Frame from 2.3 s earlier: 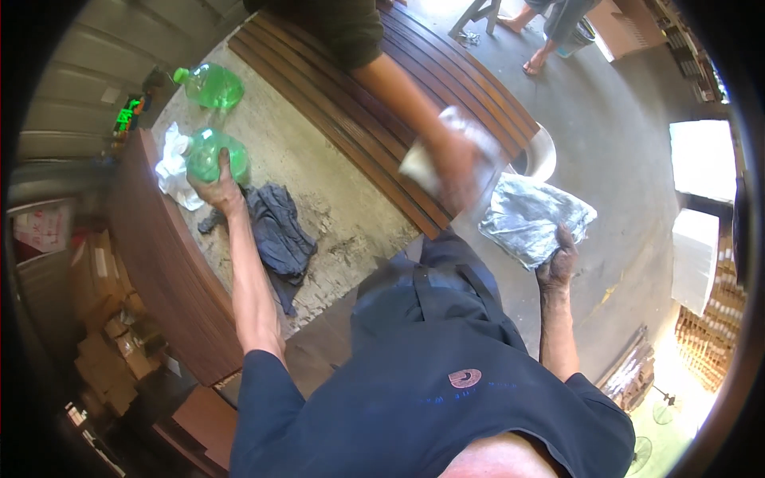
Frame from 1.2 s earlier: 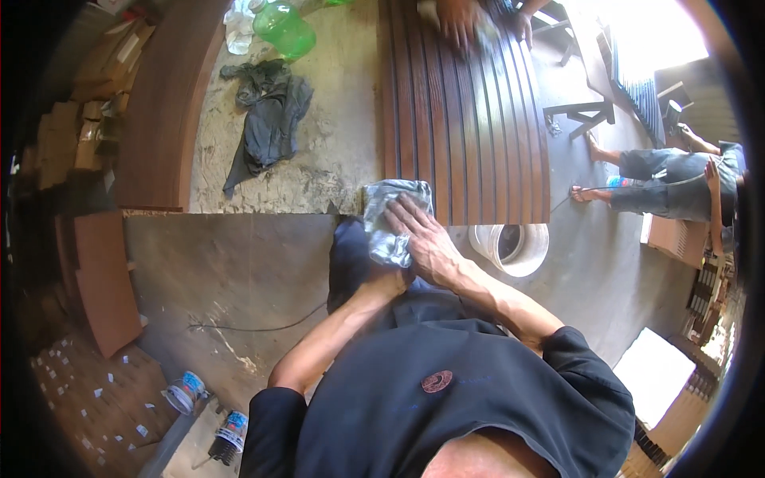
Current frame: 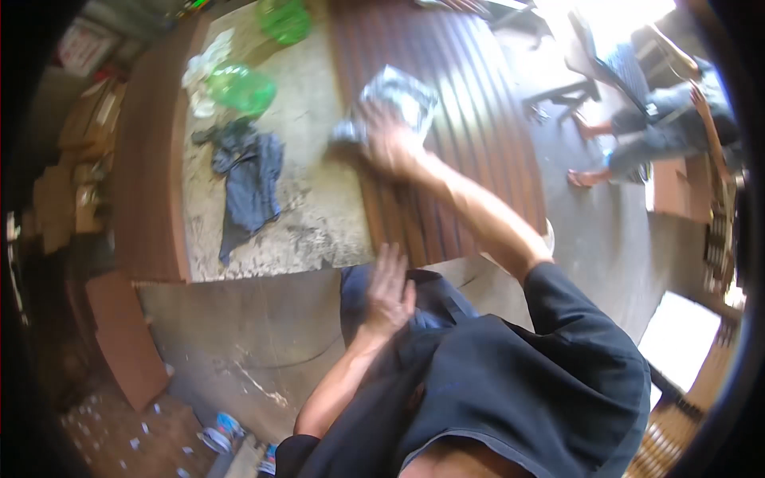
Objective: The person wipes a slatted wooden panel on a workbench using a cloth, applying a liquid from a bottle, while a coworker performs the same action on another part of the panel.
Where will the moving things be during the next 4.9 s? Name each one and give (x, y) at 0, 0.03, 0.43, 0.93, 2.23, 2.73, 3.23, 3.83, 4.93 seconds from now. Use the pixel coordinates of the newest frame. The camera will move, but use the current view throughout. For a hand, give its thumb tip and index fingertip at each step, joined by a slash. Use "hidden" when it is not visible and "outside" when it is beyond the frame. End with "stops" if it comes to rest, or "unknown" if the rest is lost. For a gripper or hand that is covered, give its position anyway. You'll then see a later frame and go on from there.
white-grey wiping cloth: (392, 110) (396, 130) (458, 107) (519, 125) (509, 140) (501, 86) (477, 202) (458, 201) (458, 220)
slatted brown wooden panel: (433, 125) (433, 125) (456, 123) (461, 127) (446, 123) (451, 114) (455, 118) (453, 110) (460, 153)
left hand: (406, 281)/(404, 254) (399, 279)/(395, 253) (400, 192)/(389, 163) (399, 193)/(389, 165) (387, 196)/(377, 168) (393, 194)/(385, 164) (381, 192)/(374, 165) (399, 218)/(383, 186) (385, 204)/(367, 181)
right hand: (367, 137)/(367, 104) (375, 166)/(374, 130) (420, 150)/(433, 114) (485, 138)/(502, 108) (491, 154)/(501, 122) (495, 87)/(507, 68) (439, 237)/(445, 190) (431, 236)/(420, 197) (436, 251)/(415, 222)

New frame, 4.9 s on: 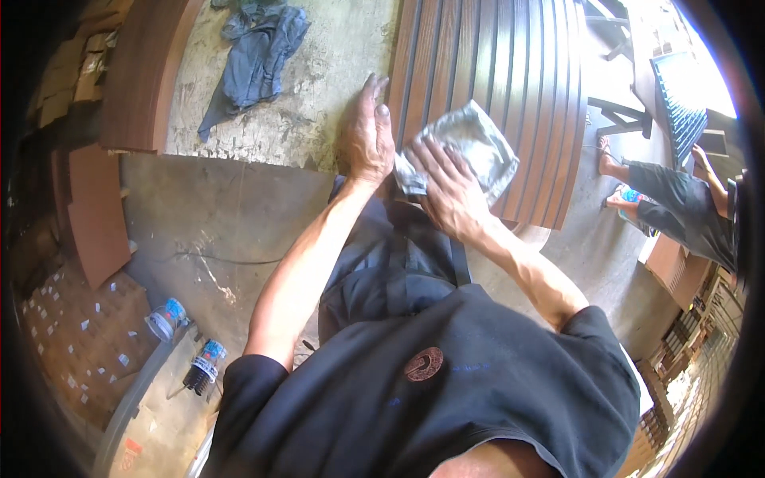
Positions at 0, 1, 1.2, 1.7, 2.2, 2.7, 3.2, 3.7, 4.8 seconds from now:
white-grey wiping cloth: (460, 155) (467, 195) (495, 188) (496, 128) (528, 101) (487, 127) (440, 118) (465, 58) (433, 83)
slatted brown wooden panel: (490, 84) (471, 117) (468, 90) (480, 35) (490, 32) (488, 40) (524, 47) (498, 32) (499, 54)
left hand: (385, 105)/(373, 75) (410, 38)/(420, 17) (413, 12)/outside (412, 62)/(414, 29) (419, 68)/(419, 33) (417, 43)/(423, 24) (408, 94)/(404, 81) (476, 94)/(468, 50) (439, 120)/(433, 79)
right hand: (423, 180)/(411, 139) (428, 211)/(440, 171) (451, 194)/(472, 159) (452, 123)/(476, 93) (485, 97)/(514, 74) (439, 112)/(456, 89) (504, 106)/(480, 91) (541, 153)/(568, 149) (542, 182)/(564, 169)

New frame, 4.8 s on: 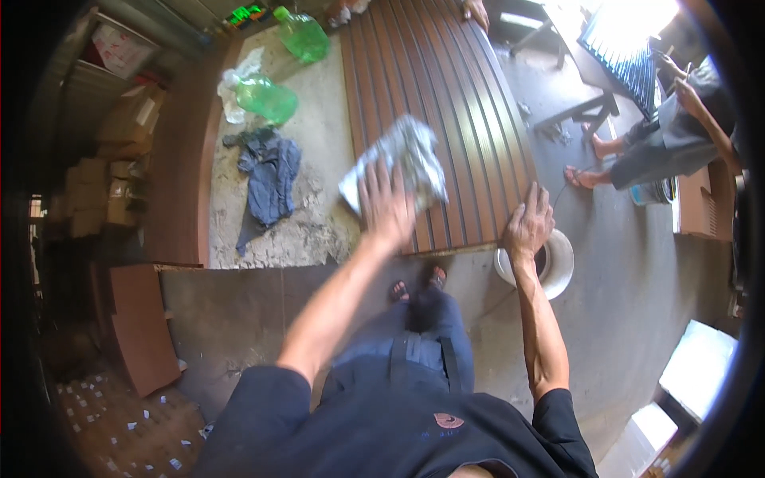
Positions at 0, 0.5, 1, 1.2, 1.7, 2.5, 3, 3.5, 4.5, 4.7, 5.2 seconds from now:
white-grey wiping cloth: (397, 167) (396, 120) (419, 186) (451, 134) (487, 96) (465, 296) (461, 302) (484, 295) (386, 274) (505, 265) (380, 279)
slatted brown wooden panel: (436, 119) (445, 156) (429, 103) (440, 98) (438, 101) (429, 126) stops
left hand: (413, 195)/(396, 164) (408, 133)/(395, 105) (435, 211)/(434, 179) (468, 154)/(463, 126) (499, 110)/(497, 90) (451, 291)/(451, 286) (463, 321)/(466, 309) (398, 203)/(396, 177) (398, 168)/(406, 143) (406, 167)/(416, 143) (382, 158)/(398, 140)
right hand: (522, 206)/(535, 184) (520, 191)/(533, 170) (517, 189)/(530, 177) (517, 192)/(530, 179) (521, 205)/(535, 184) (539, 246)/(526, 236) (478, 296)/(460, 285) (501, 289)/(495, 273) (407, 274)/(409, 262) (494, 255)/(501, 245) (400, 286)/(404, 271)

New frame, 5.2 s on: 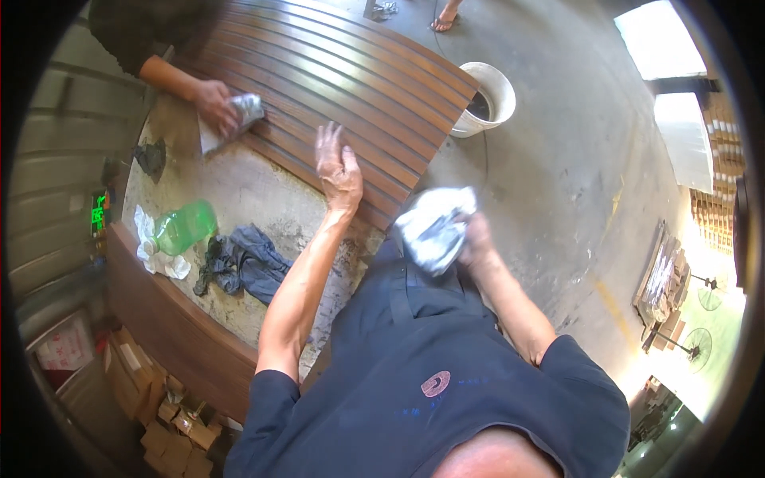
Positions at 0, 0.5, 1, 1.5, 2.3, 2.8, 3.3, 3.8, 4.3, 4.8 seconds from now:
white-grey wiping cloth: (436, 227) (453, 142) (483, 266) (469, 60) (423, 132) (363, 166) (348, 141) (376, 112) (399, 117) (429, 82)
left hand: (343, 150)/(339, 126) (333, 157)/(317, 133) (389, 185)/(374, 162) (421, 172)/(384, 151) (429, 182)/(410, 164) (377, 214)/(357, 199) (370, 215)/(349, 197) (366, 223)/(345, 202) (360, 231)/(340, 209) (365, 219)/(345, 196)
right hand: (455, 215)/(443, 203) (429, 150)/(428, 136) (468, 243)/(455, 226) (409, 181)/(381, 166) (441, 159)/(409, 151) (396, 182)/(362, 174) (378, 165)/(346, 152) (404, 137)/(373, 122) (424, 135)/(394, 116) (441, 108)/(419, 81)

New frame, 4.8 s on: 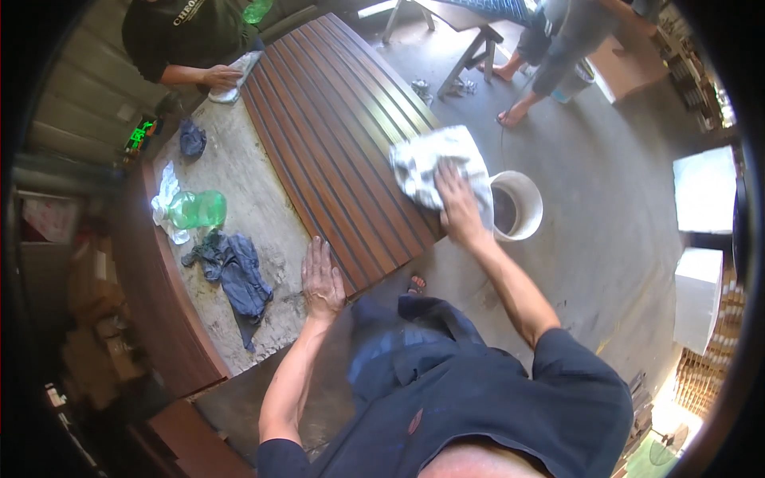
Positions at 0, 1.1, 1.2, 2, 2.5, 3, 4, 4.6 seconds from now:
white-grey wiping cloth: (442, 170) (444, 149) (406, 104) (388, 69) (294, 145) (358, 223) (343, 151) (394, 124)
left hand: (334, 266)/(326, 240) (330, 268)/(321, 241) (333, 269)/(324, 242) (345, 271)/(332, 242) (350, 278)/(337, 252) (357, 280)/(346, 261) (350, 271)/(337, 245) (340, 266)/(330, 240)
right hand: (443, 197)/(434, 166) (462, 179)/(459, 147) (428, 135)/(425, 108) (376, 88)/(376, 64) (306, 169)/(286, 147) (373, 240)/(343, 223) (345, 188)/(329, 162) (387, 161)/(381, 131)

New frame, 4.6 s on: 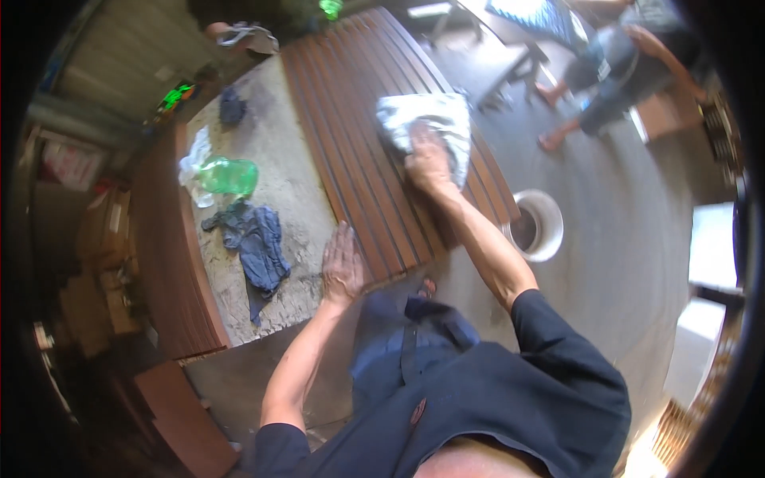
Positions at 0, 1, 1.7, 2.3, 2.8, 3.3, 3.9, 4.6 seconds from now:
white-grey wiping cloth: (426, 129) (452, 175) (422, 303) (463, 171) (413, 296) (444, 221) (443, 282) (439, 285)
green plastic bottle with white cap: (226, 177) (226, 177) (226, 177) (226, 177) (226, 177) (226, 177) (226, 177) (221, 162)
left hand: (353, 259)/(348, 232) (343, 255)/(339, 228) (350, 254)/(343, 228) (351, 248)/(344, 222) (348, 251)/(341, 225) (351, 238)/(346, 211) (292, 242)/(289, 221) (230, 158)/(215, 147)
right hand: (414, 163)/(411, 134) (458, 209)/(446, 180) (449, 312)/(428, 301) (463, 182)/(456, 166) (450, 300)/(437, 291) (431, 259)/(434, 238) (467, 288)/(464, 264) (456, 294)/(452, 275)

